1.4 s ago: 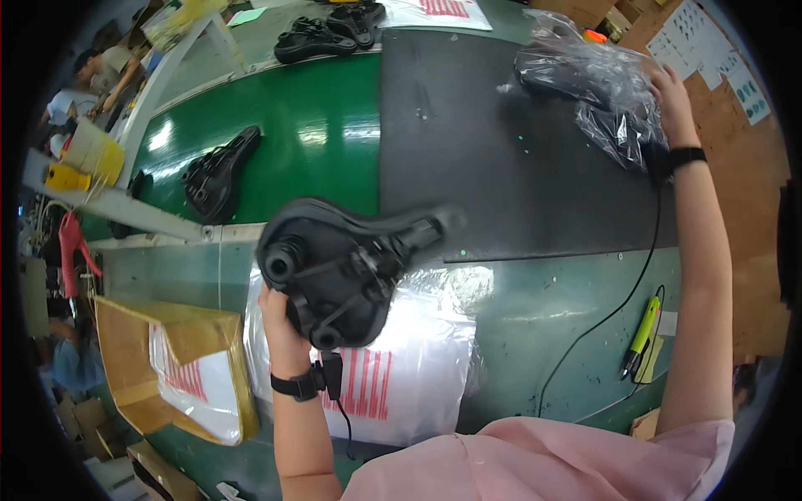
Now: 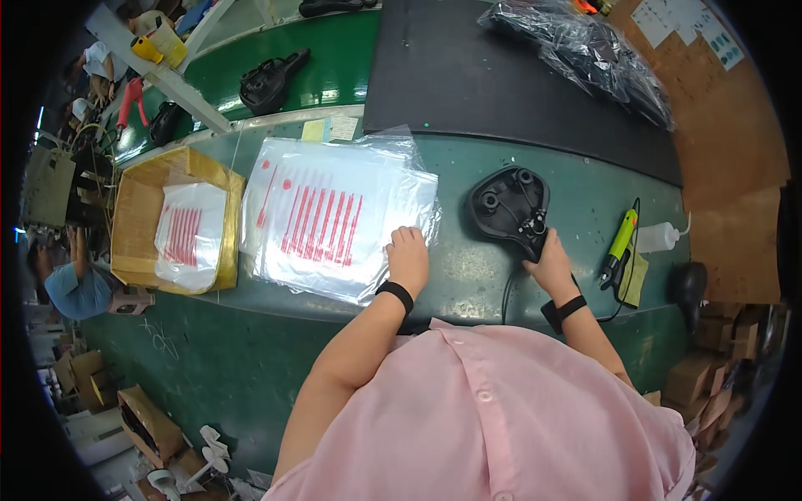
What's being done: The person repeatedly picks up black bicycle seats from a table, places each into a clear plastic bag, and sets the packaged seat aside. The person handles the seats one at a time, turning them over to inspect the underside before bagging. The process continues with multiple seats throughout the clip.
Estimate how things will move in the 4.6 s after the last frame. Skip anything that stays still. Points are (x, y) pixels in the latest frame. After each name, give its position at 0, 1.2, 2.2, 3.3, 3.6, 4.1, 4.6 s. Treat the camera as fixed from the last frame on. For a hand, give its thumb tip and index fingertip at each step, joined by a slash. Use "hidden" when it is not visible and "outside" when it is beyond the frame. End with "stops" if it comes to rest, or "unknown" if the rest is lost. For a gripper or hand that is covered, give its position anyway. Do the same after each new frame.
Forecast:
black bicycle seat: (511, 210) (396, 190) (425, 159) hidden hidden hidden hidden
black bicycle seat: (269, 83) (269, 83) (269, 83) (348, 77) (426, 118) (526, 222) (506, 237)
clear plastic bag with red print: (351, 223) (337, 233) (418, 149) hidden hidden hidden hidden
left hand: (420, 253)/(410, 236) (308, 228)/(310, 231) (469, 261)/(484, 235) (399, 255)/(408, 233) (400, 207)/(373, 153) (422, 241)/(404, 219) (394, 235)/(385, 241)
right hand: (523, 264)/(548, 231) (405, 232)/(411, 210) (453, 191)/(453, 183) (396, 100)/(361, 131) (483, 170)/(435, 197) (528, 270)/(544, 251) (506, 269)/(503, 266)

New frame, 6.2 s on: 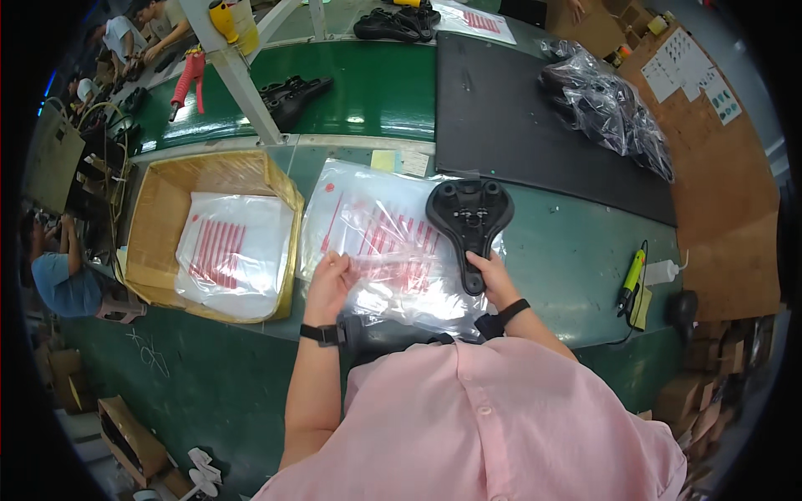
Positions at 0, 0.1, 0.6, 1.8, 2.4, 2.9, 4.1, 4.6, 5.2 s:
black bicycle seat: (470, 223) (485, 218) (417, 262) (591, 127) stops
black bicycle seat: hidden hidden hidden (412, 25) (412, 25) (404, 59) (408, 57) (495, 125) (566, 252)
clear plastic bag with red print: (401, 257) (407, 259) (388, 244) (593, 125) stops
left hand: (346, 256)/(342, 261) (363, 267)/(366, 269) (404, 259)/(409, 257) (416, 278)/(415, 268) (416, 284)/(416, 277) (415, 285)/(416, 278) (418, 284)/(420, 276) (401, 265)/(397, 256) (511, 210)/(502, 169)
right hand: (467, 253)/(467, 247) (480, 260)/(488, 243) (457, 292)/(456, 265) (476, 118)/(473, 110) (373, 112)/(362, 103) (372, 88)/(374, 76) (409, 66)/(414, 70) (565, 207)/(493, 192) (604, 299)/(556, 309)

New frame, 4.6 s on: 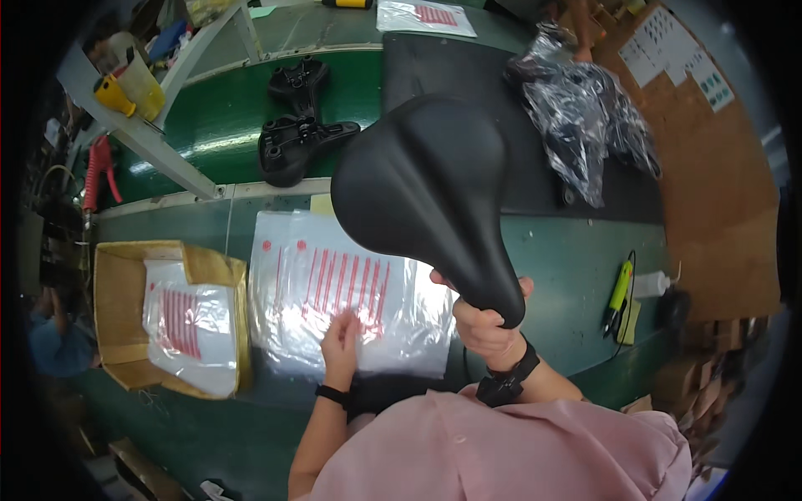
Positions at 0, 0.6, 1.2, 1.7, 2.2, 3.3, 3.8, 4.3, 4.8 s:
black bicycle seat: (432, 194) (531, 340) (523, 305) (520, 311) (457, 305) (429, 313) (565, 132) hidden hidden
black bicycle seat: (298, 147) (298, 147) (298, 147) (298, 147) (298, 147) (298, 147) (298, 147) (323, 148) (422, 205)
clear plastic bag with red print: (370, 301) (370, 301) (367, 289) (374, 293) (371, 306) (406, 294) (566, 140) hidden hidden
left hand: (356, 325)/(352, 314) (465, 282)/(453, 232) (429, 315)/(421, 312) (419, 304)/(415, 306) (423, 322)/(416, 320) (425, 360)/(436, 345) (441, 344)/(437, 316) (413, 332)/(417, 315) (417, 341)/(416, 325)
right hand: (533, 283)/(437, 276) (579, 365)/(522, 382) (526, 352)/(535, 322) (510, 337)/(503, 330) (463, 338)/(448, 313) (445, 345)/(440, 322) (565, 153)/(551, 146) (362, 155)/(358, 126) (487, 242)/(436, 265)

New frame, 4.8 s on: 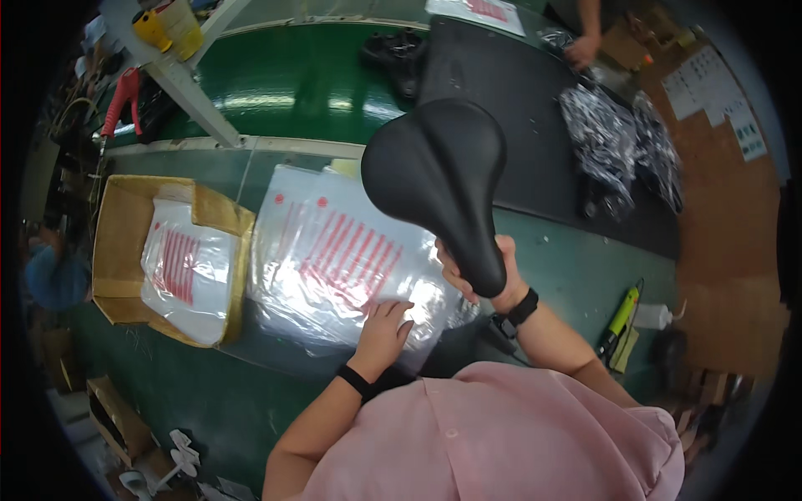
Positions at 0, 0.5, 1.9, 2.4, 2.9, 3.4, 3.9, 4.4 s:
black bicycle seat: (441, 182) (549, 301) (467, 269) (413, 311) (550, 222) hidden hidden hidden
black bicycle seat: (397, 59) (397, 59) (397, 59) (397, 59) (397, 59) (397, 59) (391, 56) (434, 191)
clear plastic bag with red print: (370, 269) (377, 267) (382, 293) (378, 296) (538, 219) hidden hidden hidden
left hand: (411, 325)/(412, 307) (438, 320)/(431, 296) (310, 293)/(317, 296) (400, 332)/(407, 315) (518, 423)/(552, 413) (390, 309)/(424, 250) (370, 200)/(374, 142) (445, 260)/(422, 160)
right hand: (502, 231)/(445, 247) (533, 340)/(555, 318) (460, 303)/(465, 284) (442, 335)/(444, 313) (560, 256)/(552, 250) (466, 103)/(471, 97) (400, 80)/(422, 72) (490, 258)/(431, 271)

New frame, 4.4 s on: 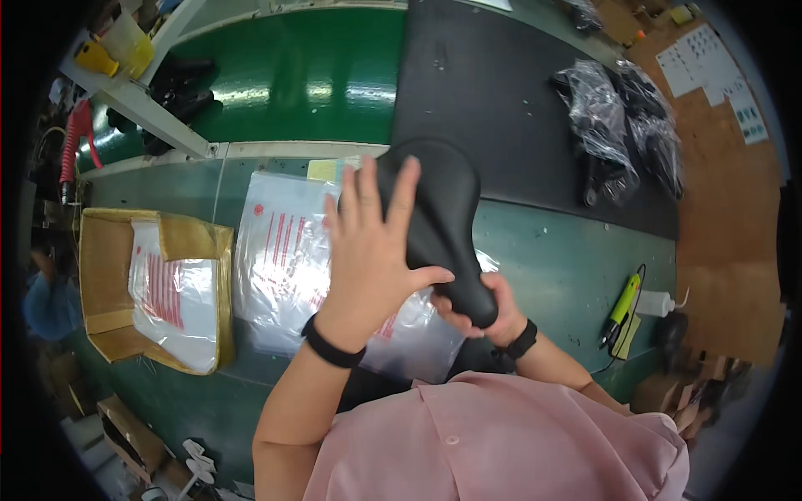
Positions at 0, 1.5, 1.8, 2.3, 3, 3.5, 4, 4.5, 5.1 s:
black bicycle seat: (599, 144) (599, 144) (599, 144) (599, 144) (599, 144) (599, 144) (599, 144) (599, 144) (596, 184)
black bicycle seat: (429, 219) (529, 305) (534, 311) (444, 292) (473, 281) (373, 326) (442, 304) (671, 149) (697, 172)
clear plastic bag with red print: (599, 134) (599, 134) (599, 134) (599, 134) (599, 134) (599, 134) (599, 134) (599, 134) (603, 163)
clear plastic bag with red print: (376, 301) (403, 303) (401, 307) (394, 307) (373, 329) (330, 345) (467, 324) (676, 149) (697, 168)
left hand: (443, 276)/(411, 168) (430, 303)/(424, 311) (418, 311)/(413, 313) (405, 305)/(401, 309) (323, 305)/(329, 310) (340, 340)/(354, 331) (461, 442)/(486, 436) (407, 367)/(407, 359) (427, 370)/(425, 367)
right hand: (491, 269)/(427, 284) (521, 331)/(516, 321) (525, 334)/(520, 322) (435, 317)/(429, 295) (456, 319)/(476, 291) (410, 351)/(413, 323) (442, 329)/(444, 309) (638, 159)/(644, 166) (648, 172)/(641, 178)

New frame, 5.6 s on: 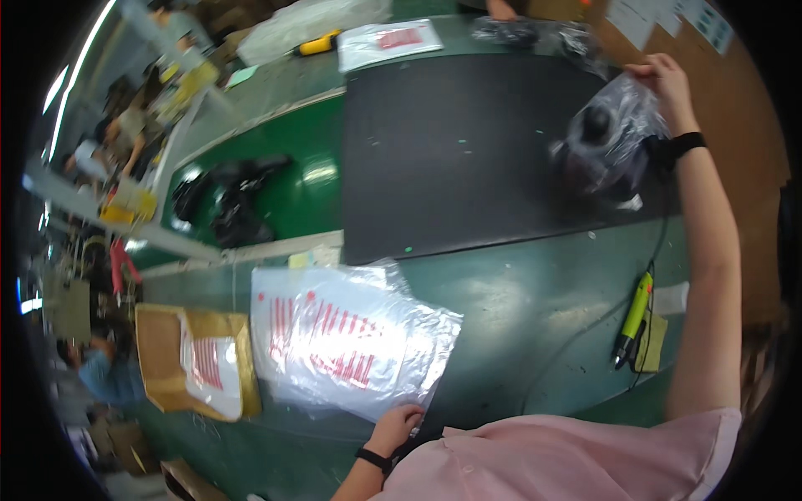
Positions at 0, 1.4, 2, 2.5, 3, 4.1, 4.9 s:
black bicycle seat: (604, 153) (644, 122) stops
black bicycle seat: hidden (279, 308) (502, 321) (482, 331) (405, 340) (395, 348) (433, 287)
clear plastic bag with red print: (612, 138) (641, 119) stops
clear plastic bag with red print: (370, 348) (362, 343) (362, 343) (361, 341) (359, 353) (369, 376) (431, 309)
left hand: (420, 416)/(421, 412) (285, 366)/(230, 316) (438, 390)/(422, 367) (407, 369)/(400, 374) (404, 370)/(406, 369) (326, 362)/(334, 356) (462, 433)/(475, 413)
right hand: (649, 58)/(642, 58) (325, 322)/(297, 358) (514, 371)/(542, 333) (486, 360)/(482, 354) (427, 390)/(428, 358) (435, 393)/(436, 361) (456, 312)/(453, 302)

